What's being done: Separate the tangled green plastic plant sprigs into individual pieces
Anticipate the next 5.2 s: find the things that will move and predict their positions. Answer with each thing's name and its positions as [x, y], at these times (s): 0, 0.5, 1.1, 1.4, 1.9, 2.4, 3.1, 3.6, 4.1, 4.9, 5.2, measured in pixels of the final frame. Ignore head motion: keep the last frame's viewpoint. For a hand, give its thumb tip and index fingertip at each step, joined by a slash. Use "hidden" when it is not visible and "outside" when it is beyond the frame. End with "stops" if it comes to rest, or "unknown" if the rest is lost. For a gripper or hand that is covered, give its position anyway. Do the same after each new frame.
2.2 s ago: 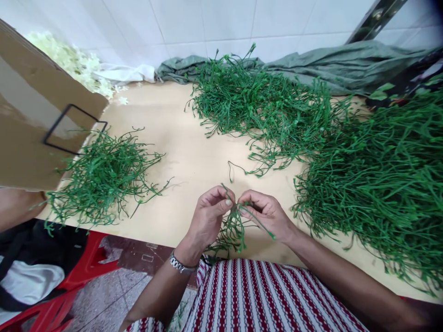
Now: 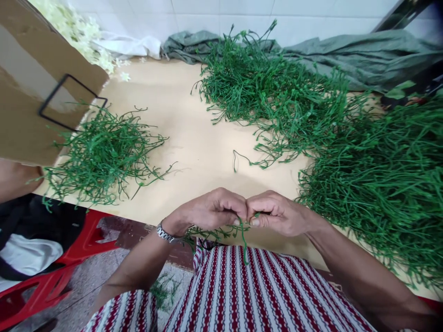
tangled green plastic sprig cluster: [225, 231] [230, 205] [229, 215] [230, 215] [233, 215] [235, 227] [238, 211] [235, 211] [235, 211] [232, 217] [235, 218]
small bunch of green plastic sprigs: [257, 217] [268, 184] [259, 193] [263, 196] [257, 209] [267, 219] [262, 194] [262, 191] [263, 190] [266, 206] [268, 206]
left hand: [238, 223]/[251, 239] [250, 182]/[247, 183] [251, 191]/[252, 191] [255, 203]/[252, 193] [239, 206]/[244, 211] [247, 222]/[244, 228] [253, 188]/[247, 188] [251, 183]/[251, 187] [252, 182]/[254, 188] [251, 210]/[243, 213] [246, 213]/[243, 215]
right hand: [249, 225]/[254, 231] [255, 190]/[251, 186] [245, 197]/[251, 202] [247, 197]/[258, 205] [268, 208]/[266, 216] [260, 231]/[267, 235] [248, 194]/[242, 194] [248, 196]/[247, 197] [250, 192]/[250, 198] [254, 214]/[254, 211] [256, 208]/[264, 216]

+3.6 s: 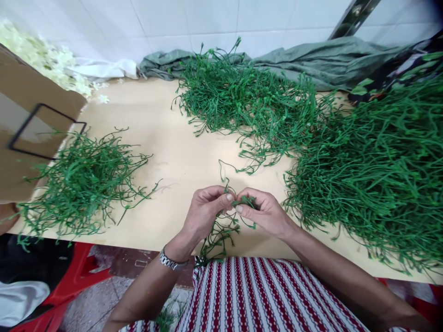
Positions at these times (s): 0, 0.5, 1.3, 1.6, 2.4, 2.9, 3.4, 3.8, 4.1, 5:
tangled green plastic sprig cluster: [223, 227] [223, 226] [220, 233] [224, 234] [218, 225] [217, 228] [223, 227] [212, 203] [215, 200] [224, 209]
small bunch of green plastic sprigs: [247, 201] [249, 200] [254, 215] [256, 216] [284, 185] [253, 213] [275, 227] [277, 202] [268, 190] [252, 195]
left hand: [235, 196]/[236, 200] [236, 195]/[238, 200] [239, 222]/[231, 227] [235, 226]/[231, 230] [242, 210]/[235, 212] [239, 200]/[233, 206] [238, 196]/[234, 201] [229, 168]/[223, 174] [226, 161]/[220, 166] [234, 197]/[232, 198]
right hand: [235, 209]/[234, 209] [236, 204]/[238, 209] [242, 226]/[243, 223] [245, 220]/[252, 227] [267, 188]/[263, 185] [250, 210]/[241, 214] [270, 226]/[270, 240] [265, 198]/[259, 206] [254, 192]/[251, 187] [242, 195]/[237, 194]

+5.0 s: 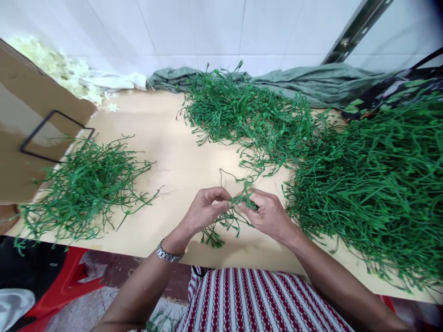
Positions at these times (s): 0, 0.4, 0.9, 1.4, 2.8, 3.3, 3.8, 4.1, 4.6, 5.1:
tangled green plastic sprig cluster: [224, 218] [223, 222] [226, 229] [248, 246] [245, 217] [241, 219] [234, 216] [243, 222] [247, 220] [238, 256]
small bunch of green plastic sprigs: [251, 205] [247, 206] [250, 209] [260, 250] [266, 210] [266, 211] [268, 211] [265, 211] [269, 209] [270, 238]
left hand: [234, 205]/[232, 207] [234, 208]/[230, 209] [240, 213]/[236, 219] [252, 254]/[235, 257] [252, 204]/[250, 205] [246, 208]/[244, 208] [239, 202]/[238, 203] [245, 211]/[245, 213] [243, 213]/[247, 217] [245, 237]/[247, 252]
right hand: [242, 204]/[237, 203] [236, 208]/[229, 207] [245, 215]/[236, 215] [262, 251]/[258, 257] [252, 208]/[253, 214] [252, 209]/[252, 214] [253, 211]/[250, 211] [249, 215]/[245, 213] [249, 216]/[252, 215] [259, 252]/[263, 254]

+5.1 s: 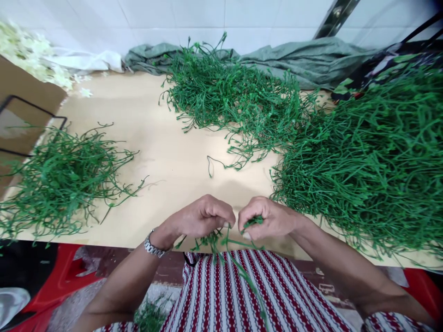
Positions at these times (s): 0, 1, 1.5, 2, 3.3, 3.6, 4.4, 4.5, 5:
tangled green plastic sprig cluster: [221, 240] [232, 204] [228, 205] [229, 206] [218, 206] [215, 208] [216, 220] [217, 220] [215, 201]
small bunch of green plastic sprigs: [253, 221] [242, 195] [242, 196] [242, 200] [240, 195] [238, 196] [243, 207] [244, 206] [240, 202]
left hand: [229, 222]/[231, 235] [221, 199]/[233, 196] [225, 199]/[228, 199] [224, 202]/[228, 208] [227, 197]/[225, 200] [228, 194]/[226, 197] [230, 203]/[224, 207] [229, 204]/[225, 207] [232, 206]/[225, 206]
right hand: [243, 235]/[246, 237] [224, 203]/[228, 196] [231, 201]/[234, 204] [234, 205]/[240, 208] [224, 201]/[225, 203] [224, 201]/[222, 201] [229, 213]/[229, 216] [229, 214]/[230, 217] [229, 207]/[229, 209]

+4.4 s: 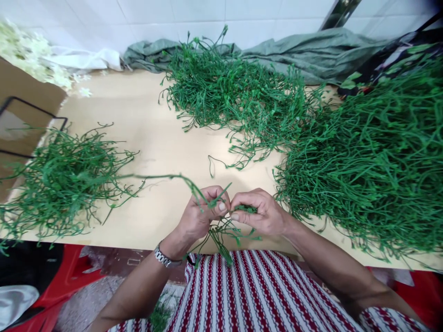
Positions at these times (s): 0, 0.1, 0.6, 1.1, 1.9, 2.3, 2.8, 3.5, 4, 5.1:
tangled green plastic sprig cluster: [218, 223] [218, 223] [217, 203] [209, 224] [197, 196] [208, 193] [225, 185] [222, 197] [226, 200] [221, 204]
small bunch of green plastic sprigs: [246, 209] [246, 208] [242, 203] [243, 219] [426, 154] hidden hidden hidden hidden hidden
left hand: [232, 206]/[226, 209] [231, 207]/[227, 209] [234, 208]/[227, 208] [236, 229]/[217, 232] [210, 182]/[204, 186] [217, 179]/[212, 184] [227, 179]/[227, 176] [233, 189]/[237, 190] [220, 191]/[227, 184] [224, 197]/[227, 202]
right hand: [231, 216]/[231, 219] [231, 217]/[232, 219] [231, 209]/[231, 211] [232, 233]/[236, 235] [383, 154]/[383, 142] [335, 173]/[356, 138] unknown

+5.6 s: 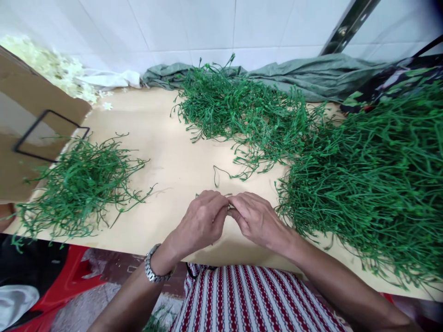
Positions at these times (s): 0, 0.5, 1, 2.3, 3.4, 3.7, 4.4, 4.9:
tangled green plastic sprig cluster: [227, 207] [217, 224] [210, 232] [209, 213] [223, 209] [224, 217] [226, 220] [227, 225]
left hand: [224, 207]/[230, 214] [227, 241]/[228, 259] [214, 266]/[218, 284] [211, 260]/[210, 276] [220, 210]/[225, 212] [216, 216]/[221, 221] [223, 222]/[226, 224] [221, 222]/[226, 230]
right hand: [231, 210]/[227, 211] [234, 243]/[251, 252] [243, 270]/[266, 268] [252, 207]/[249, 217] [226, 216]/[232, 221] [229, 221]/[233, 226] [228, 223]/[232, 228] [230, 224]/[224, 222]

